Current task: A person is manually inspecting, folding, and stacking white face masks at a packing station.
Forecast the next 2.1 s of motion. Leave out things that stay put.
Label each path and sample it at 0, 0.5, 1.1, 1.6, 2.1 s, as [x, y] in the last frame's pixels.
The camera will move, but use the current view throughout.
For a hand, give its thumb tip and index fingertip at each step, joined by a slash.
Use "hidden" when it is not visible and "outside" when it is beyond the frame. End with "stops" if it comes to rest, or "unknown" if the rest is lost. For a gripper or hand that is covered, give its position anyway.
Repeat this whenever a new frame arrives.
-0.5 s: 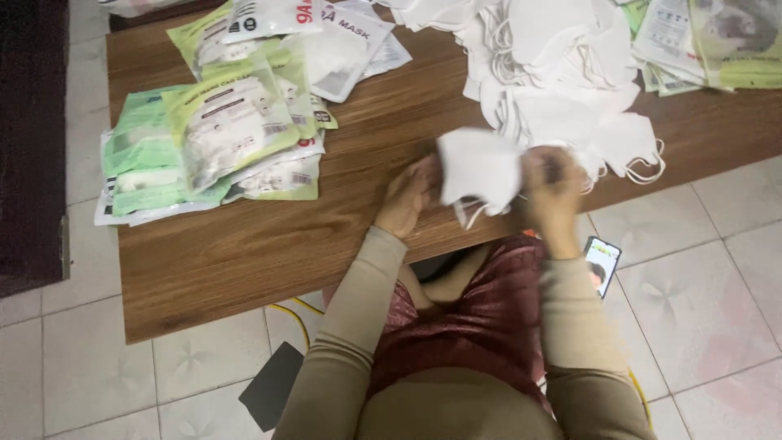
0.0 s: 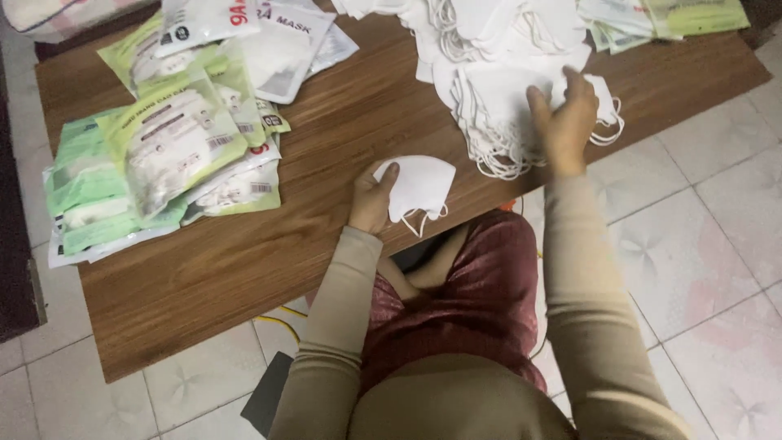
stack of folded white masks: [419, 185] [417, 183] [414, 179] [407, 183] [403, 189]
bunch of white face masks: [511, 95] [514, 95] [496, 97] [459, 144] [467, 140]
left hand: [393, 169]/[399, 160] [394, 170]/[398, 160] [389, 173]/[393, 154] [377, 172]/[380, 156] [373, 175]/[373, 166]
right hand: [533, 91]/[566, 68] [545, 90]/[547, 90] [511, 113]/[516, 92] [474, 154]/[486, 131] [472, 159]/[490, 150]

